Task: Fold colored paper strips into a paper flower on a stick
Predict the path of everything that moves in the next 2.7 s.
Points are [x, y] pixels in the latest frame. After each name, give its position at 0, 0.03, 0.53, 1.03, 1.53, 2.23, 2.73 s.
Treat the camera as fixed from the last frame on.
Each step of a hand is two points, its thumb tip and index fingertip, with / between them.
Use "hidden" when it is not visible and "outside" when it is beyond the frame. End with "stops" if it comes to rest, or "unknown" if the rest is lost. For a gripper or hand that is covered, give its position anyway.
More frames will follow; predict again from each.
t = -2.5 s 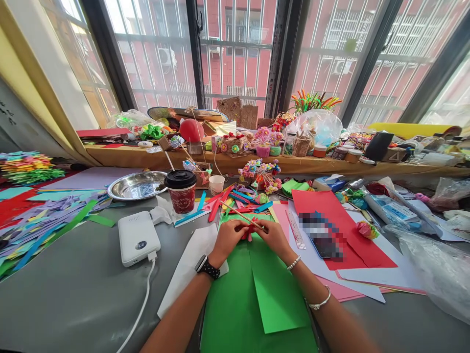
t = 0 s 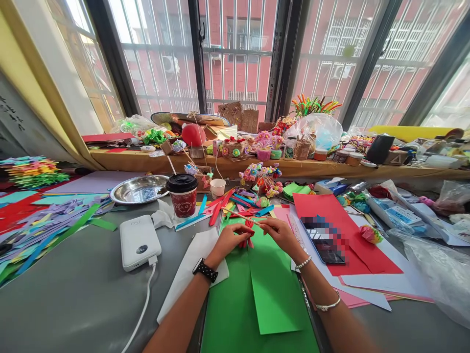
thin wooden stick: [248, 220] [248, 219] [237, 231] [238, 227] [240, 227] stops
left hand: [253, 233]/[255, 234] [253, 233]/[254, 234] [255, 237]/[258, 234] [252, 228]/[255, 232] [254, 231]/[256, 231] [253, 229]/[252, 224] [253, 229]/[250, 214]

